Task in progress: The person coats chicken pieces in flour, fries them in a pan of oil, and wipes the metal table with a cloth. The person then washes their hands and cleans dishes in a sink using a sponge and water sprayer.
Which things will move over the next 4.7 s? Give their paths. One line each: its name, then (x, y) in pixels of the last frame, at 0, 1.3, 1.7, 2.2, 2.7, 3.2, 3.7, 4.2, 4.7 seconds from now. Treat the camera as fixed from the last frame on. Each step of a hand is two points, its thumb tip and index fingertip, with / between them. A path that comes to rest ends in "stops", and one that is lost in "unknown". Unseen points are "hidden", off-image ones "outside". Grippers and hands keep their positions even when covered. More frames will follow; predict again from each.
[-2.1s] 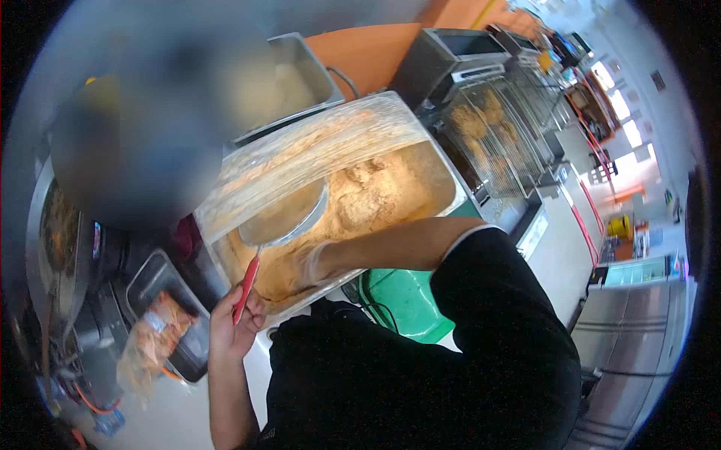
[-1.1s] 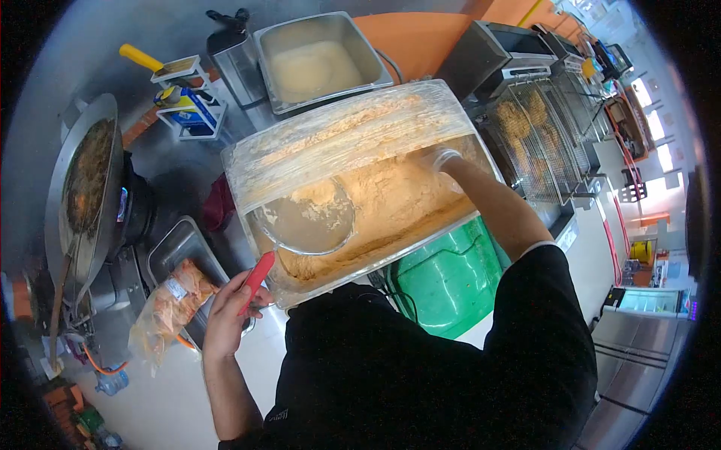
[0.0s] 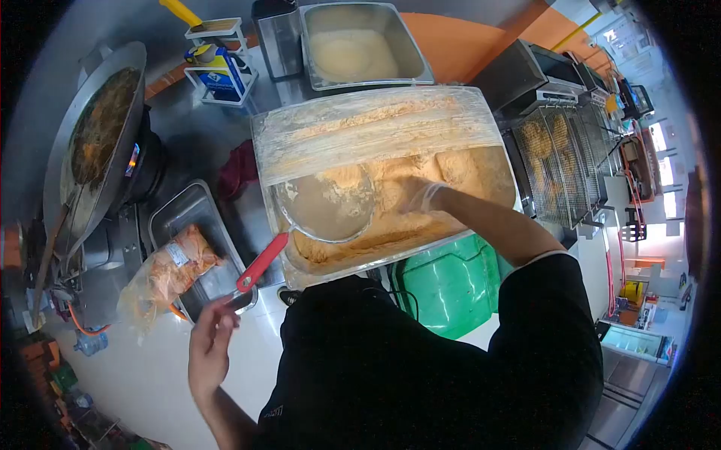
flour-coated chicken piece: (398, 191) (388, 180) (426, 186) (391, 195) (430, 187) (416, 176) (420, 181) stops
left hand: (231, 320)/(234, 305) (273, 377)/(276, 375) (278, 377)/(279, 376) (269, 369)/(270, 367) (280, 373)/(283, 372) (286, 368)/(289, 368) (284, 367)/(287, 367) stops
right hand: (394, 210)/(403, 192) (379, 185)/(378, 174) (421, 166)/(422, 152) (391, 201)/(394, 194) (430, 193)/(432, 181) (405, 171)/(405, 143) (422, 179)/(416, 167) (430, 181)/(424, 166) (426, 190)/(429, 172)

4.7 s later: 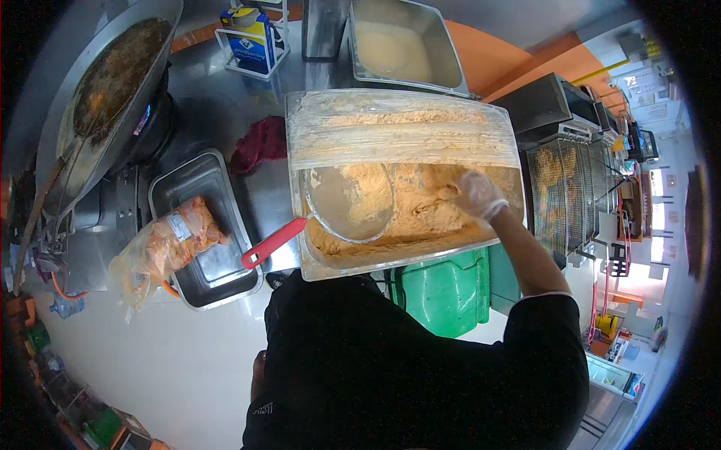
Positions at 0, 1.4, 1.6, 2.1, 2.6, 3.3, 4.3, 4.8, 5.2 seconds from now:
flour-coated chicken piece: (448, 189) (455, 184) (444, 188) (444, 188) (447, 204) (438, 186) (473, 186) (480, 182) (484, 186)
right hand: (446, 198)/(450, 181) (449, 171)/(450, 154) (398, 233)/(393, 220) (343, 248)/(343, 242) (437, 212)/(441, 203) (449, 222)/(451, 210) (470, 184)/(474, 174) (481, 186)/(482, 177) (488, 186)/(488, 181)

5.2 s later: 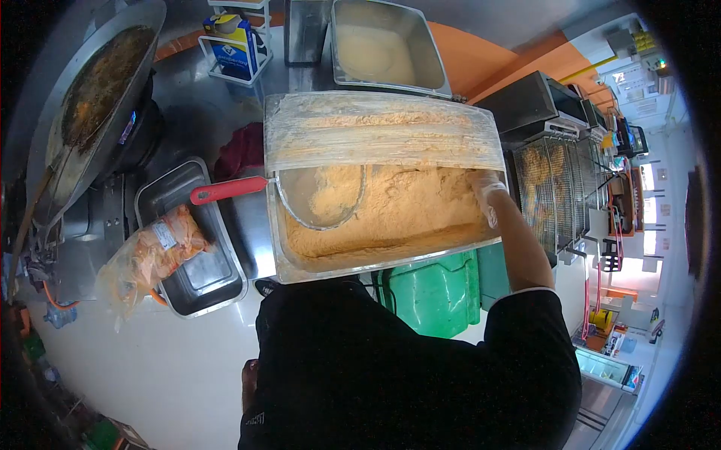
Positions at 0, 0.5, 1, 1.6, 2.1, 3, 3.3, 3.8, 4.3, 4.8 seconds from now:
flour-coated chicken piece: (469, 187) (445, 179) (445, 176) (452, 186) (454, 184) (453, 188) (457, 192) (465, 182) (435, 187) (436, 186)
left hand: (258, 361)/(258, 359) (259, 314)/(258, 313) (257, 308)/(256, 308) (250, 341)/(250, 340) (254, 352)/(254, 351) (257, 358)/(258, 357) (258, 359)/(258, 357) (258, 356)/(258, 356) (257, 356)/(256, 355) (262, 359)/(263, 358)
right hand: (472, 188)/(472, 182) (442, 173)/(444, 166) (446, 176)/(448, 173) (467, 190)/(469, 185) (460, 195)/(460, 178) (465, 193)/(462, 185) (480, 197)/(475, 193) (463, 184)/(468, 177) (394, 234)/(400, 217) (427, 189)/(426, 178)

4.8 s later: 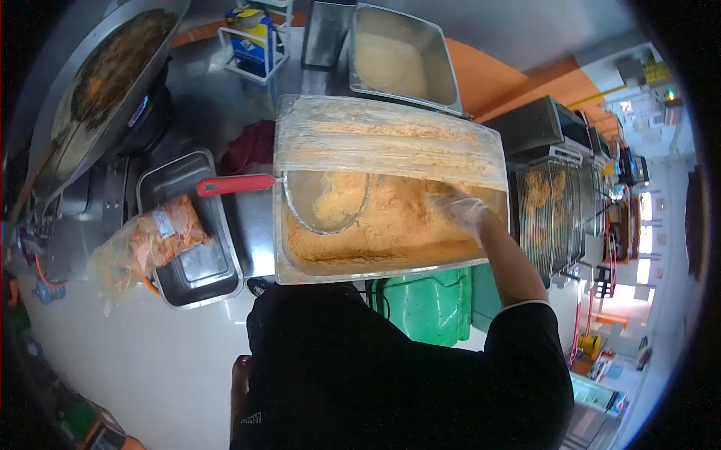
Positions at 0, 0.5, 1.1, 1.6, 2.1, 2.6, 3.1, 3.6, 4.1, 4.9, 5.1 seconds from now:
flour-coated chicken piece: (439, 200) (445, 187) (399, 214) (428, 224) (396, 221) (374, 250) (373, 245) (353, 239) (343, 255) (346, 256) (352, 257)
small metal mesh skimmer: hidden hidden hidden (29, 209) (15, 190) (25, 205) (22, 209) hidden hidden (20, 157) (21, 157)
left hand: (249, 357)/(249, 356) (251, 357)/(252, 357) (235, 355)/(234, 354) (56, 286)/(64, 282) (39, 246)/(42, 247) (33, 278)/(34, 279) (22, 277)/(25, 279) unknown
right hand: (431, 203)/(430, 192) (435, 184)/(435, 167) (396, 223)/(403, 212) (420, 203)/(430, 193) (395, 199)/(413, 192) (372, 236)/(398, 229) (372, 233)/(402, 226) (341, 232)/(378, 222) (330, 248)/(371, 238) (337, 248)/(381, 238) (343, 248)/(385, 238)

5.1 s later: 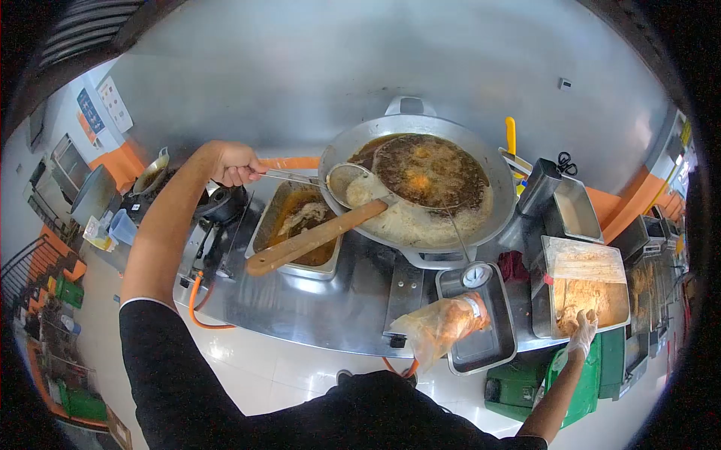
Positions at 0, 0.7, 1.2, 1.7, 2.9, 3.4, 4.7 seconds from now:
small metal mesh skimmer: (350, 186) (297, 159) (283, 228) (291, 243) (376, 161) (365, 153) (398, 199)
left hand: (268, 169)/(250, 175) (211, 202)/(204, 220) (223, 293)/(217, 299) (216, 295)/(212, 297) (248, 265)/(255, 293) (284, 242)/(285, 264) (325, 216)/(301, 226)

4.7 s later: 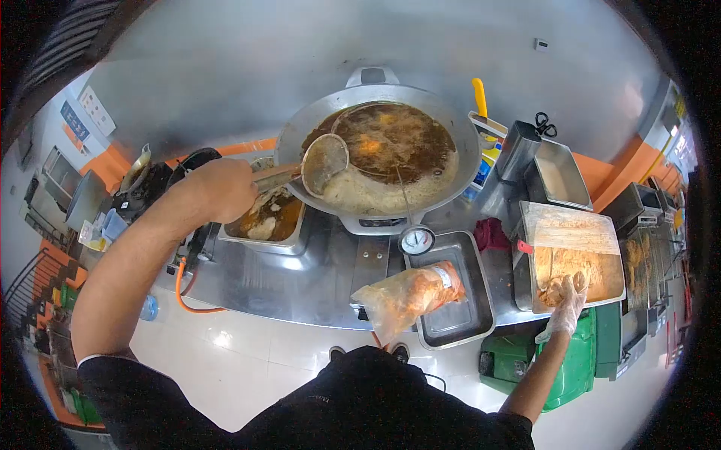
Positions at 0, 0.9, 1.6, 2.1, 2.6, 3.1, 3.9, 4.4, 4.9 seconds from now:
flour-coated chicken piece: (566, 287) (568, 296) (571, 300) (572, 298) (568, 289) (572, 298) (575, 304) (572, 305) (572, 311)
small metal mesh skimmer: (326, 165) (374, 194) (391, 194) (356, 171) (335, 181) (399, 184) (423, 161) (433, 158) (432, 164)
left hand: (250, 189)/(233, 200) (274, 203)/(271, 210) (283, 200)/(263, 206) (235, 186)/(215, 193) (239, 195)/(217, 209) (304, 194)/(283, 202) (351, 189)/(338, 203) (374, 190)/(365, 204) (342, 176)/(329, 190)
right hand: (568, 279)/(578, 273) (574, 287)/(584, 282) (574, 290)/(583, 286) (574, 290)/(583, 286) (570, 284)/(580, 278) (575, 288)/(585, 284) (577, 297)/(585, 293) stops

